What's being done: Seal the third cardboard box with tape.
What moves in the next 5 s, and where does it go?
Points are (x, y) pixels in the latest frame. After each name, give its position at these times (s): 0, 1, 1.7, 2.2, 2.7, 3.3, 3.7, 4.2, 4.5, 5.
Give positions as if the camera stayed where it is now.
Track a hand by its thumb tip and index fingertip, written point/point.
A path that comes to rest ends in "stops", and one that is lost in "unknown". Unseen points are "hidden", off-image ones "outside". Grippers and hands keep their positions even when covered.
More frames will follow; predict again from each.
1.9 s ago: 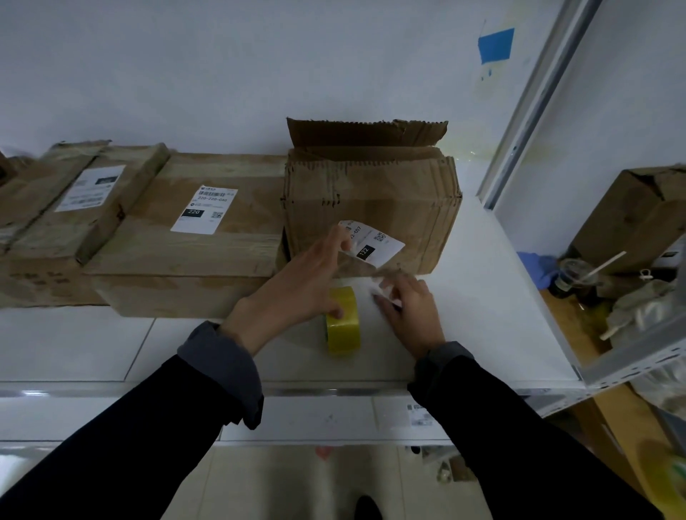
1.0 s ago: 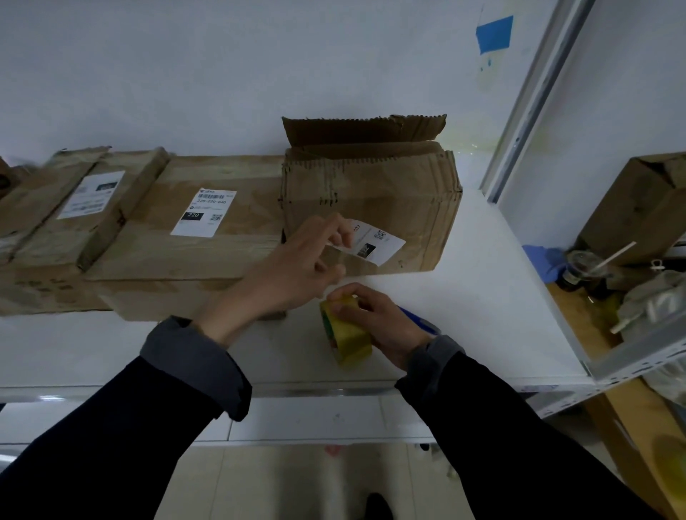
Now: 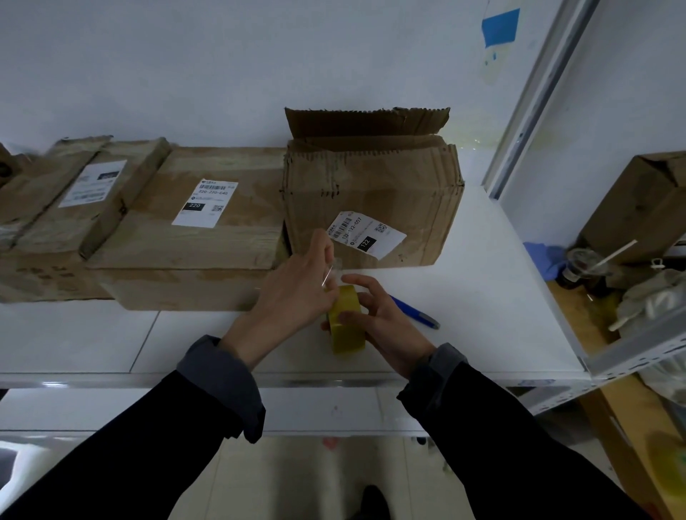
yellow tape roll: (345, 319) (341, 313) (340, 310) (346, 314) (496, 289) (493, 310) stops
strip of clear tape: hidden (335, 265) (334, 257) (331, 251) (392, 236) (402, 235) (395, 234) (396, 234) (400, 217) (397, 205)
left hand: (336, 281)/(328, 256) (333, 268)/(336, 253) (331, 263)/(333, 241) (339, 281)/(326, 243) (412, 246)/(405, 221) (412, 220)/(401, 206) (398, 211)/(396, 196) (390, 210)/(386, 192) (394, 204)/(391, 179) (384, 182)/(376, 182)
right hand: (337, 313)/(342, 278) (335, 314)/(345, 278) (341, 301)/(347, 297) (344, 304)/(354, 293) (463, 283)/(463, 267) (431, 249)/(435, 241) (410, 232)/(403, 233) (410, 234)/(419, 215) (422, 216)/(432, 197) (416, 205)/(430, 190)

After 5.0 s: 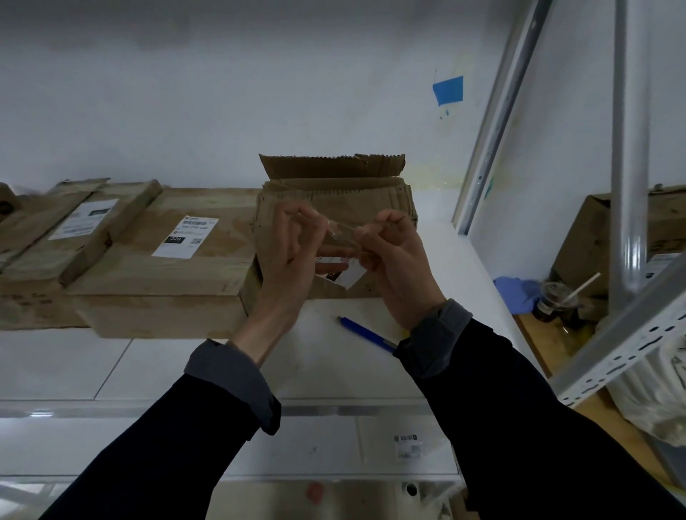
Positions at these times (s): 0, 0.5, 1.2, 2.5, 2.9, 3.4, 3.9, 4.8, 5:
strip of clear tape: (340, 233) (345, 215) (333, 222) (332, 247) (330, 252) (333, 252) (330, 249) (327, 241) (328, 234)
left hand: (324, 212)/(318, 212) (353, 229)/(352, 226) (334, 230)/(334, 227) (335, 247)/(334, 243) (330, 249)/(333, 255) (324, 235)/(335, 244) (318, 250)/(324, 248) (314, 249)/(313, 252) (313, 241)/(310, 242)
right hand: (360, 233)/(372, 220) (372, 215)/(387, 199) (355, 216)/(364, 203) (336, 253)/(339, 245) (337, 257)/(340, 250) (344, 250)/(348, 247) (339, 251)/(342, 246) (344, 235)/(348, 217) (351, 222)/(362, 220)

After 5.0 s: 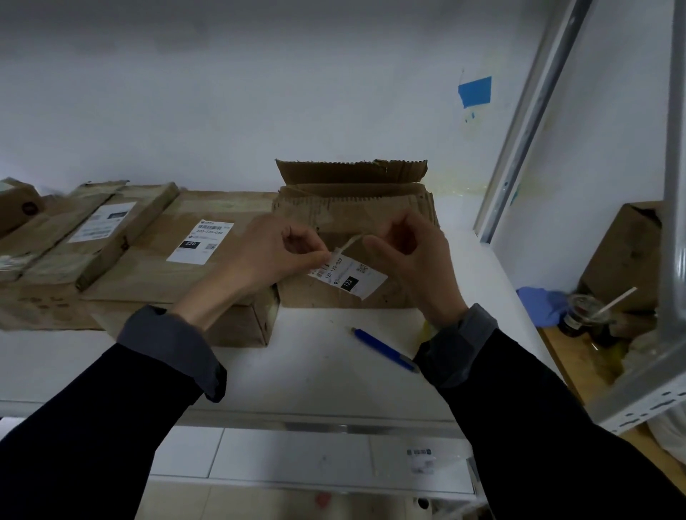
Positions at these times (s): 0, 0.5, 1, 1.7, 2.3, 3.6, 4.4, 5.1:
strip of clear tape: (345, 247) (354, 235) (342, 218) (356, 204) (372, 207) (363, 201) (353, 234) (353, 241)
left hand: (329, 254)/(326, 255) (337, 248)/(338, 250) (337, 240)/(336, 243) (337, 239)/(341, 241) (354, 226)/(350, 228) (344, 219)/(336, 207) (345, 230)/(345, 222) (344, 241)/(334, 238)
right hand: (369, 235)/(382, 233) (342, 252)/(344, 249) (350, 244)/(347, 251) (354, 239)/(353, 235) (369, 207)/(364, 215) (382, 187)/(359, 203) (364, 218)/(357, 230) (358, 229)/(353, 237)

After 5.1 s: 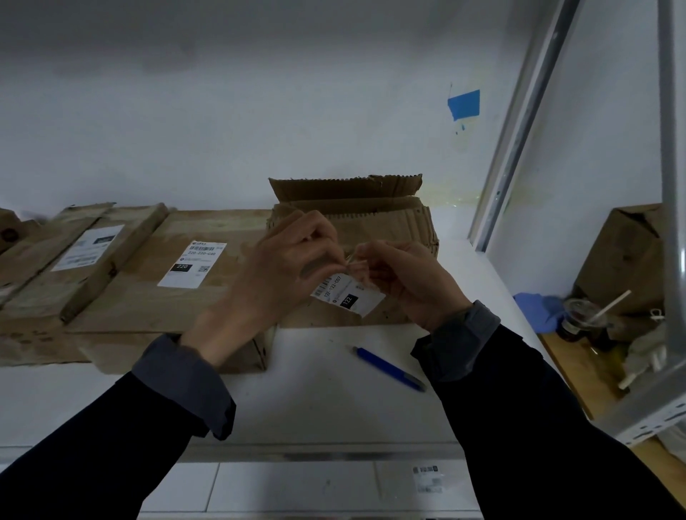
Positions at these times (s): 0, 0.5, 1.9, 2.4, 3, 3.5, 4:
strip of clear tape: (354, 262) (339, 242) (331, 227) (340, 230) (346, 233) (352, 224) (361, 216)
left hand: (345, 262)/(334, 259) (333, 247)/(333, 251) (315, 234)/(322, 249) (333, 236)/(341, 242) (342, 234)/(341, 238) (341, 229)/(347, 236) (344, 220)/(349, 225)
right hand: (359, 249)/(354, 257) (366, 238)/(339, 240) (337, 234)/(338, 236) (348, 238)/(349, 235) (355, 232)/(355, 232) (362, 236)/(363, 237) (373, 221)/(372, 222)

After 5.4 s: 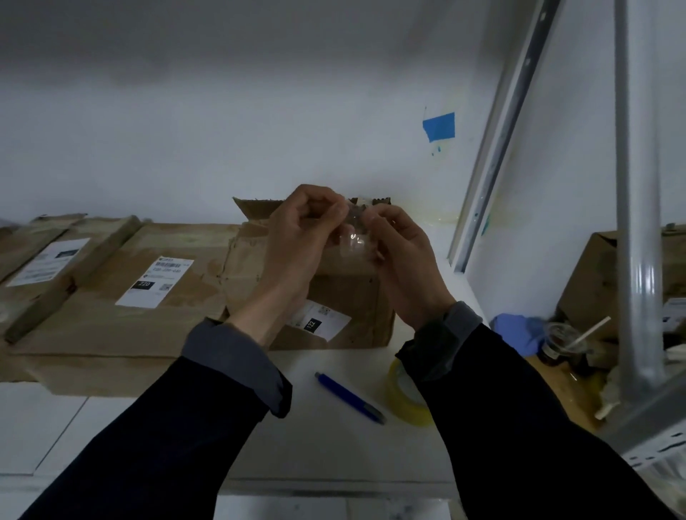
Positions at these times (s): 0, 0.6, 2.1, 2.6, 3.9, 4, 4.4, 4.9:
strip of clear tape: (355, 234) (349, 193) (354, 219) (359, 227) (362, 207) hidden hidden hidden
left hand: (343, 206)/(341, 204) (340, 168)/(337, 162) (346, 236)/(346, 218) (348, 241)/(347, 239) (354, 205)/(353, 212) (352, 201)/(350, 210) (356, 213)/(353, 222) (357, 251)/(362, 239)
right hand: (367, 217)/(362, 218) (354, 176)/(356, 167) (355, 215)/(354, 211) (354, 215)/(358, 214) (358, 192)/(360, 210) (354, 202)/(359, 209) (373, 222)/(361, 219) (400, 261)/(410, 271)

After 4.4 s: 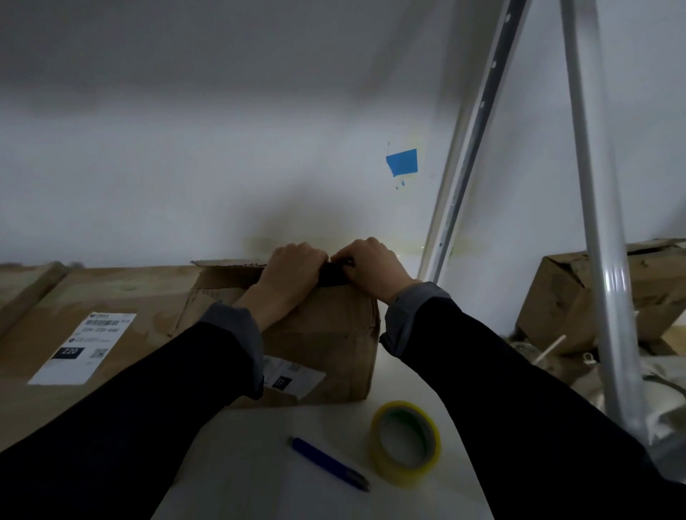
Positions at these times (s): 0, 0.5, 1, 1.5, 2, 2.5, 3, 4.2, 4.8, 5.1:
yellow tape roll: (404, 442) (404, 442) (396, 439) (378, 441) (351, 452) (352, 458) (353, 467) (256, 471) (331, 466) (322, 431)
blue pen-shaped cutter: (329, 463) (329, 463) (329, 463) (329, 463) (329, 463) (329, 463) (329, 463) (330, 463) (427, 436) hidden
cardboard box with serrated flaps: (284, 327) (281, 347) (286, 354) stops
left hand: (325, 255)/(321, 263) (331, 304)/(336, 289) (372, 445)/(366, 399) (358, 424)/(355, 417) (323, 429)/(331, 418) (313, 432)/(313, 440) (306, 474)/(303, 478) (253, 439)/(264, 405) (327, 429)/(330, 389) (316, 397)/(312, 362)
right hand: (343, 264)/(330, 260) (377, 310)/(389, 321) (398, 468)/(400, 456) (391, 465)/(391, 442) (384, 451)/(355, 427) (355, 423)/(346, 416) (328, 427)/(335, 445) (302, 458)/(312, 460) (385, 405)/(398, 400) (332, 464)/(327, 417)

